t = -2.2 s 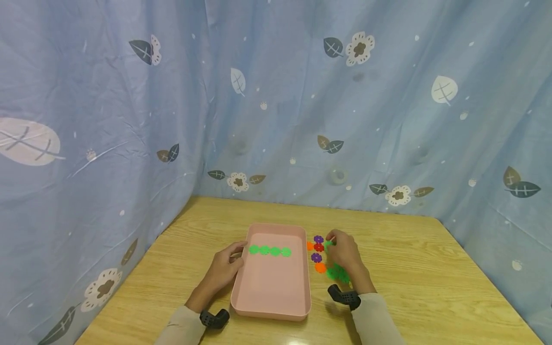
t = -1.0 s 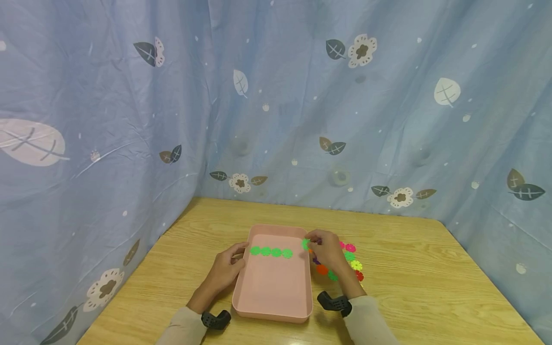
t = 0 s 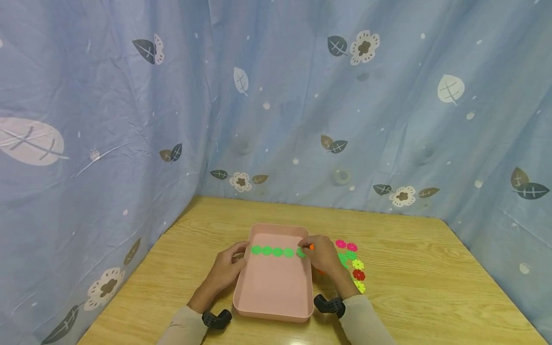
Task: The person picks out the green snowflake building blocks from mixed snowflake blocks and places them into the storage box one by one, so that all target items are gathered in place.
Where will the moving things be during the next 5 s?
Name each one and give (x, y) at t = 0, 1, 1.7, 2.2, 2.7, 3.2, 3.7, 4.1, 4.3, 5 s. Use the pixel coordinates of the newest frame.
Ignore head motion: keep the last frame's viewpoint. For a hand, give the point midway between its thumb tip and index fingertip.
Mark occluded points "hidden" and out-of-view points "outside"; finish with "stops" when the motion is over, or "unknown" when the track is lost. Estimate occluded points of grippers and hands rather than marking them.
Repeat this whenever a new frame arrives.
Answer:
green snowflake block: (335, 275) (335, 275) (335, 275) (335, 275) (335, 275) (335, 275) (335, 272) (333, 269) (330, 266) (308, 251)
right hand: (301, 250) (300, 249) (305, 241) (326, 242) (333, 261) (335, 277) (336, 275) (336, 269) (331, 264) (308, 249)

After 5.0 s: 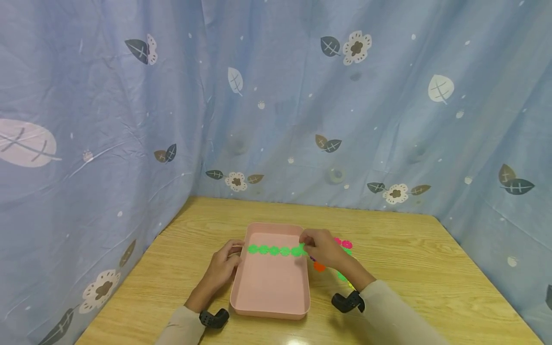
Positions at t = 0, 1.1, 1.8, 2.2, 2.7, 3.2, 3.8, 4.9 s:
green snowflake block: (304, 249) (273, 244) (259, 243) (254, 251) (253, 258) stops
right hand: (304, 248) (274, 244) (261, 243) (258, 248) (256, 254) (256, 255) (255, 257) (262, 253)

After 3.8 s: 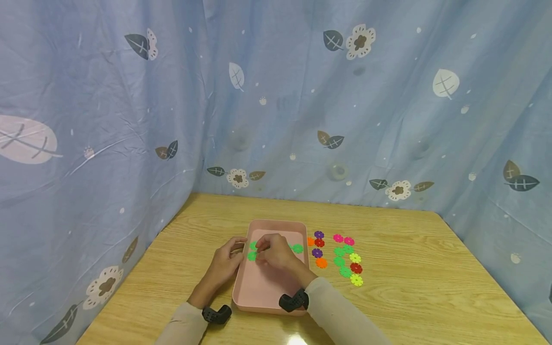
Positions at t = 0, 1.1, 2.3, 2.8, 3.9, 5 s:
green snowflake block: (348, 249) (348, 249) hidden hidden (348, 249) (313, 238)
right hand: (257, 254) (264, 250) (319, 240) (339, 244) (351, 251) (313, 239)

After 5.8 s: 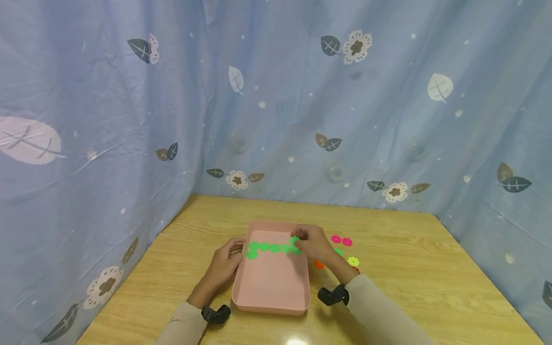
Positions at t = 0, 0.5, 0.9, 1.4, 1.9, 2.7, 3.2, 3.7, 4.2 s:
green snowflake block: (294, 241) (281, 243) (271, 249) (267, 256) (265, 256) stops
right hand: (294, 242) (281, 244) (273, 249) (268, 254) (268, 254) (268, 252) (274, 248) (288, 239) (314, 236)

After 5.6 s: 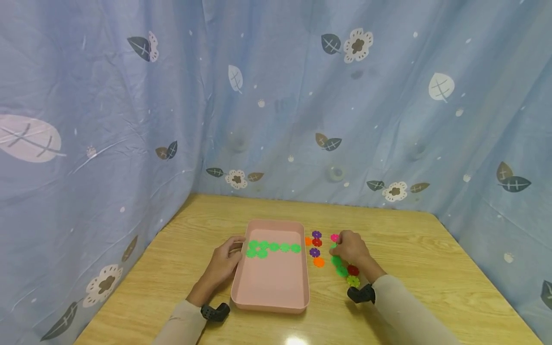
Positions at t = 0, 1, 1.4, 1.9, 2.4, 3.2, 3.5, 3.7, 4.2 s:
green snowflake block: (335, 248) (309, 235) (298, 234) (283, 242) (277, 256) stops
right hand: (337, 252) (311, 234) (298, 232) (284, 241) (279, 257) (276, 259) (275, 257) (275, 257) (281, 248)

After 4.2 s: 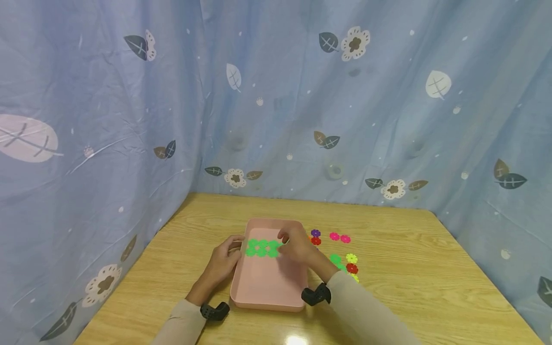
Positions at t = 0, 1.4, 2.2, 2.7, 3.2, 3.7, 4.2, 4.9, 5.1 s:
green snowflake block: (336, 259) (336, 259) (332, 254) (322, 249) (307, 241) (303, 238) (290, 242) (285, 254) (284, 256)
right hand: (280, 246) (331, 250) (335, 261) (326, 248) (311, 241) (304, 237) (294, 241) (290, 252) (291, 254)

